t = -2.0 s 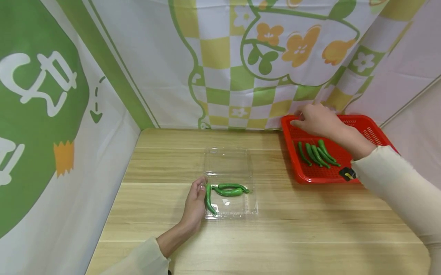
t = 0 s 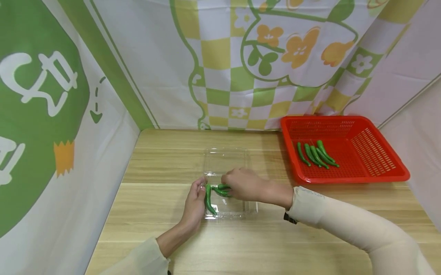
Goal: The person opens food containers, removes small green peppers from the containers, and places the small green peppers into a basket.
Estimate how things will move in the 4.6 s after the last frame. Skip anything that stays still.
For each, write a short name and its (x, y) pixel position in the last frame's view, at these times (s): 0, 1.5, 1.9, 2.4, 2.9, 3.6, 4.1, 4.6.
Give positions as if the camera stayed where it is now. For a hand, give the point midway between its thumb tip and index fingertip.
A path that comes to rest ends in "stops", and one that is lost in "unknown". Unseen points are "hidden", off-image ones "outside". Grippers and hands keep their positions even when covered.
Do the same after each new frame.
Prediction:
small green pepper: (225, 193) (218, 193) (218, 190) (220, 188) (223, 186) (251, 159) (272, 141) (296, 127)
right hand: (223, 191) (221, 194) (222, 193) (222, 192) (226, 191) (249, 163) (268, 146) (293, 133)

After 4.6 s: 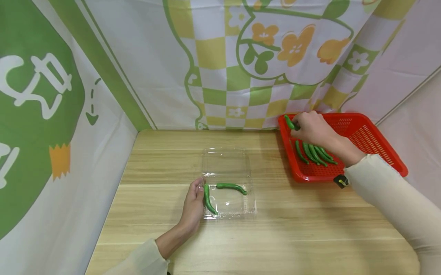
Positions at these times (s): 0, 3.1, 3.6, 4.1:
small green pepper: (293, 126) (331, 154) stops

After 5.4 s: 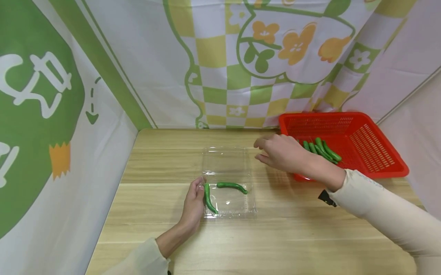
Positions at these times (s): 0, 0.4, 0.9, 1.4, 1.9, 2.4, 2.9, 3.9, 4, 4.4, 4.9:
small green pepper: (233, 185) (233, 185) (233, 185) (224, 185) (220, 185) hidden hidden (218, 182) (219, 182) (223, 177) (232, 160)
right hand: (250, 153) (237, 166) (230, 182) (225, 187) (220, 188) (221, 190) (220, 188) (220, 185) (220, 185) (224, 179) (235, 163)

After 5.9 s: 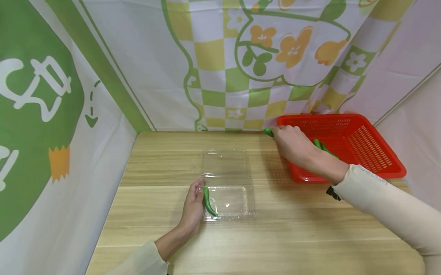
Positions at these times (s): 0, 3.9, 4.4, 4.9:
small green pepper: (270, 133) hidden (335, 152) (335, 152)

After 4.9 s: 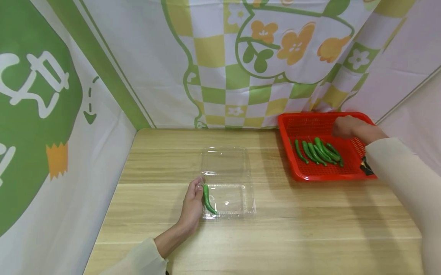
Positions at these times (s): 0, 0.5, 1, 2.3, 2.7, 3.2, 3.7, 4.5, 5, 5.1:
small green pepper: (207, 200) (207, 200) (207, 200) (207, 200) (207, 200) (207, 200) (204, 195) (208, 188) (210, 183) (211, 182)

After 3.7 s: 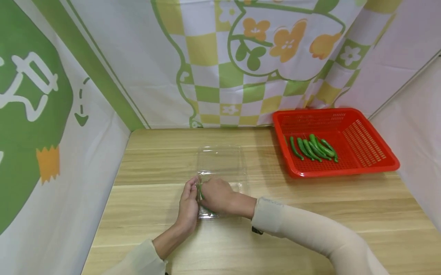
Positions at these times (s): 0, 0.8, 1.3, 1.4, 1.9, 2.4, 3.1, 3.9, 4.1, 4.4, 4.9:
small green pepper: (201, 195) (204, 187) (206, 183) (207, 182) (217, 170) (243, 153) (286, 138) (299, 149) (299, 152) (299, 156) (300, 163)
right hand: (199, 198) (204, 193) (210, 192) (211, 191) (215, 174) (238, 157) (281, 143) (296, 153) (296, 157) (296, 160) (293, 165)

